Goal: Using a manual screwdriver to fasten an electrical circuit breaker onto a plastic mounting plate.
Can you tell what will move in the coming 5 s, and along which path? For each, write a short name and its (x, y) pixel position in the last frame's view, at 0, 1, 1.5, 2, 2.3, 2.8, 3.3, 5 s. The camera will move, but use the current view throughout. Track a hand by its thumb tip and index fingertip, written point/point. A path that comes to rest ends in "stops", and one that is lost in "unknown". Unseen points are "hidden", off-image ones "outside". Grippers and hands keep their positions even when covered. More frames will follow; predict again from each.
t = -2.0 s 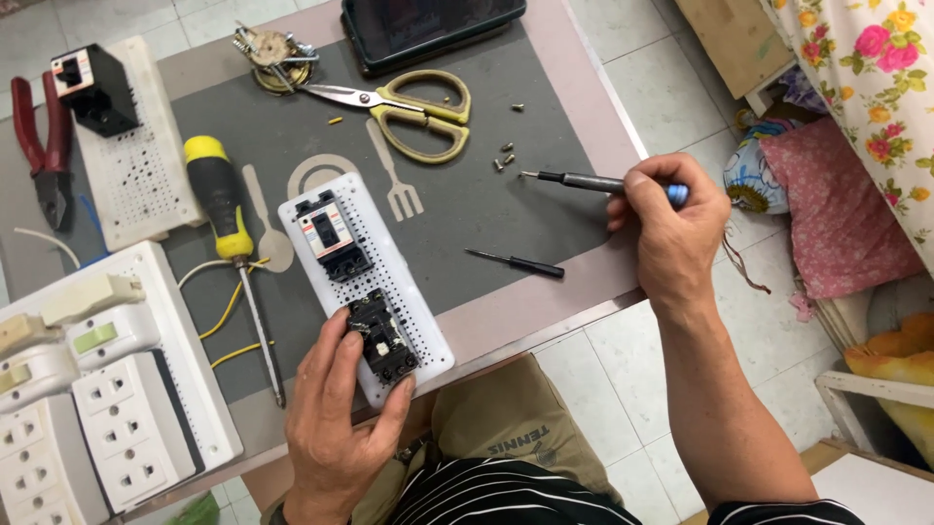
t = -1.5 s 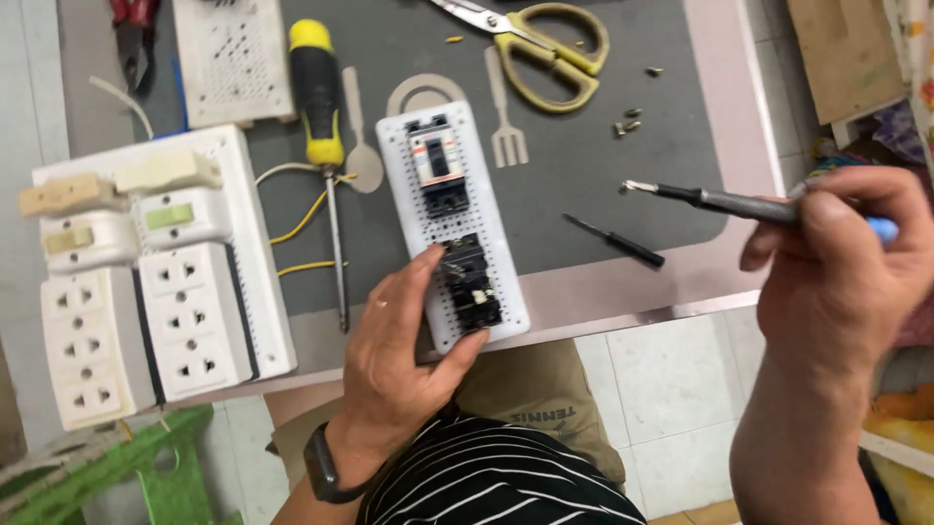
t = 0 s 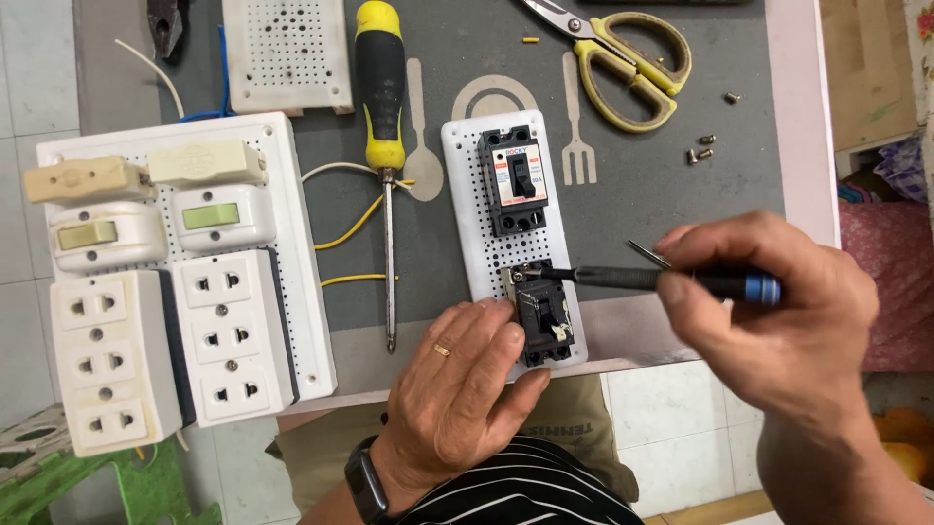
grey precision screwdriver with blue cap: (654, 280) (636, 285) (626, 262) (633, 219) (607, 258) (606, 283) (554, 283) hidden
small metal screw: (520, 274) (512, 268) (507, 268) (510, 268) (507, 270) (502, 274) (497, 272) hidden
left hand: (544, 368)/(515, 329) (549, 352)/(505, 291) (544, 355)/(501, 294) stops
right hand: (670, 273)/(676, 262) (635, 286)/(656, 281) (615, 253)/(649, 231) (651, 148)/(679, 199) (584, 263)/(614, 205) (591, 314)/(643, 260) (540, 310)/(573, 281) unknown

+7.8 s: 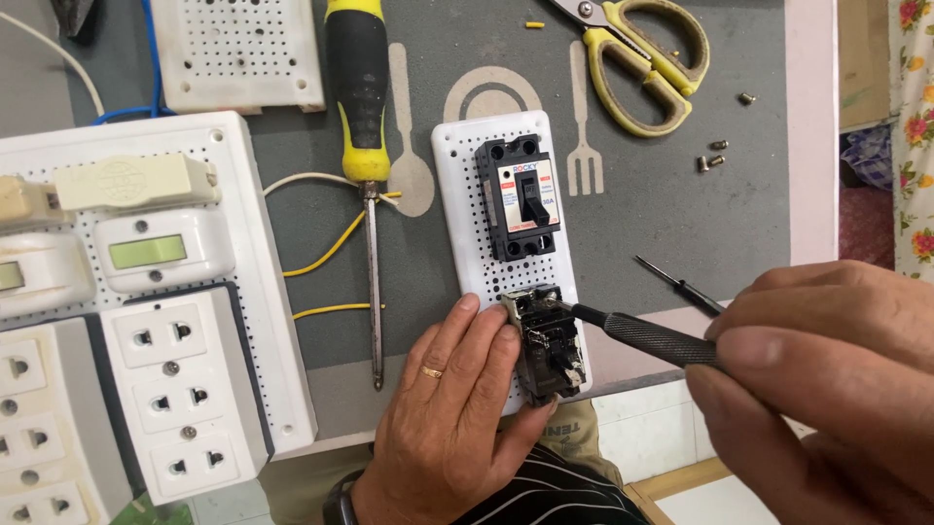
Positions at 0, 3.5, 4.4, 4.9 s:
grey precision screwdriver with blue cap: (679, 347) (627, 324) (656, 376) (693, 364)
left hand: (552, 403)/(513, 334) (561, 400)/(521, 333) (568, 414)/(524, 351) (569, 412)/(525, 351)
right hand: (692, 368)/(736, 340) (649, 352)/(670, 321) (693, 416)/(698, 427) (662, 370)/(679, 335)

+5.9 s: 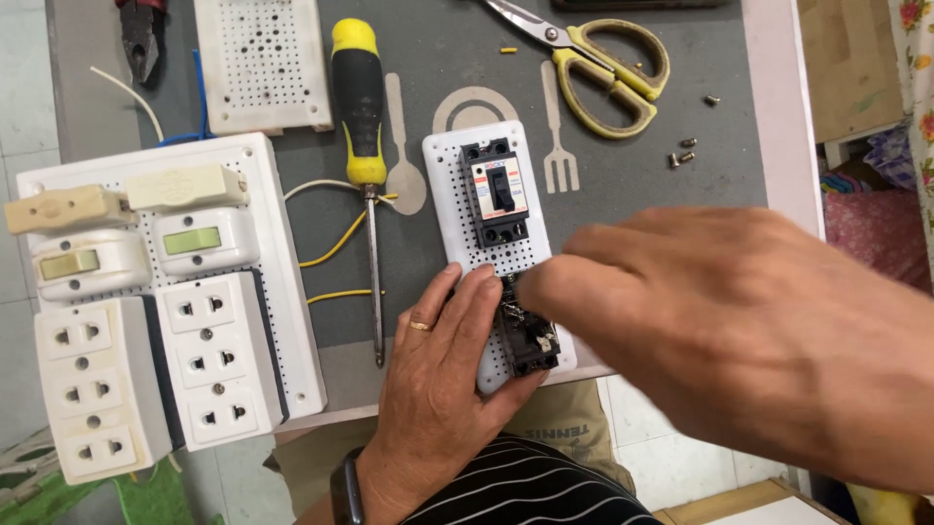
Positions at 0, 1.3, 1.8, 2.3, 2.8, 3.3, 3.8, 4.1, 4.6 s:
grey precision screwdriver with blue cap: (517, 287) (571, 286) (534, 280) (557, 286) (597, 279) (596, 277) (614, 270) (583, 299) (599, 292)
right hand: (600, 290)/(587, 319) (597, 296)/(653, 316) (576, 317)/(557, 284) (563, 303)/(604, 302) (566, 306)/(635, 259) (568, 287)/(655, 263) (564, 286)/(696, 261) (551, 369)/(576, 290) (595, 300)/(582, 255)

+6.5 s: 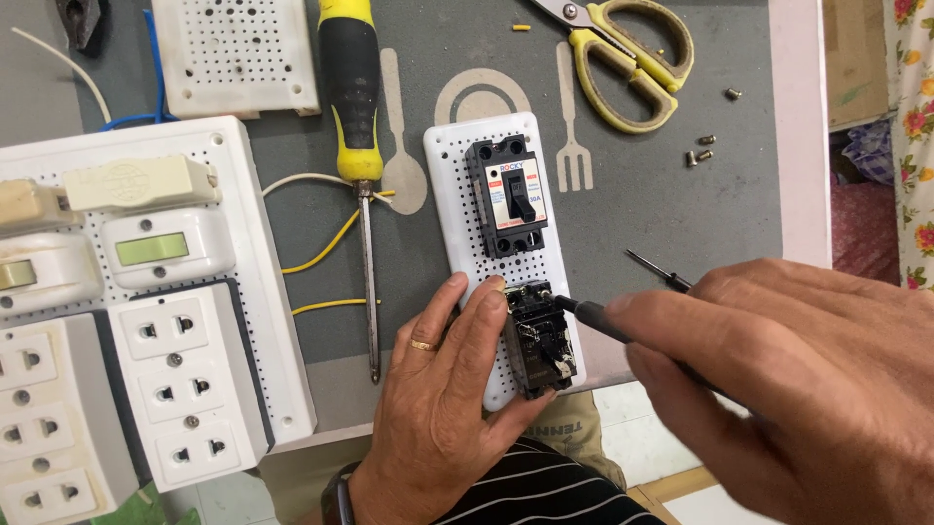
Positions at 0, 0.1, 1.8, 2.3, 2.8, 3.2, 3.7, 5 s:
grey precision screwdriver with blue cap: (613, 324) (612, 326) hidden hidden hidden (609, 366) (595, 393) (606, 397)
left hand: (553, 380)/(496, 301) (553, 381)/(495, 302) (552, 380)/(499, 298) (549, 374)/(496, 296) (553, 385)/(494, 304) (557, 414)/(496, 318) (561, 425)/(497, 327) (556, 420)/(498, 334)

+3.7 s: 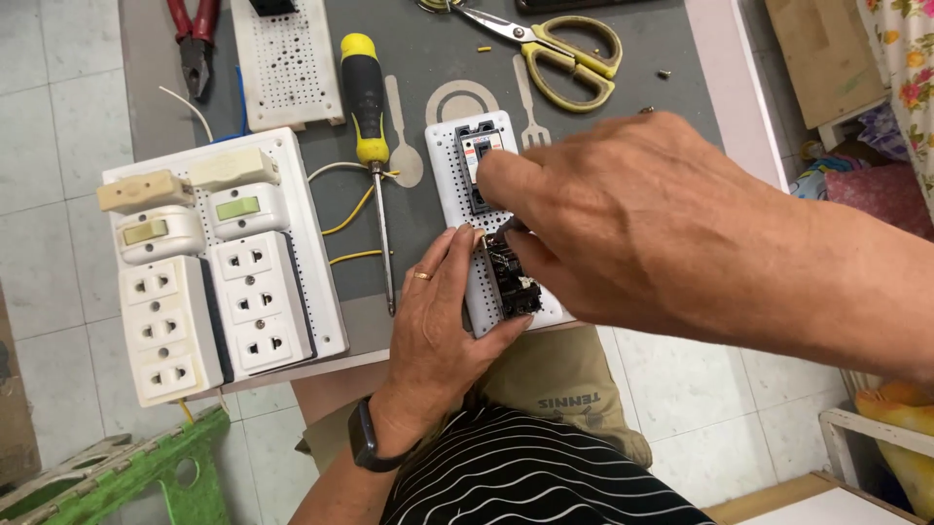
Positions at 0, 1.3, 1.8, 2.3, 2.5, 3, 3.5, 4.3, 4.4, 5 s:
grey precision screwdriver with blue cap: (511, 227) (519, 230) (516, 230) (502, 232) (528, 214) (515, 226) (517, 226) (509, 232) (511, 230) (535, 228)
right hand: (517, 222)/(547, 211) (518, 245)/(565, 218) (507, 244)/(578, 221) (497, 229)/(524, 208) (488, 233)/(567, 209) (505, 238)/(538, 207) (500, 241)/(557, 218) (501, 227)/(539, 232) (503, 226)/(539, 229) (513, 230)/(546, 224)

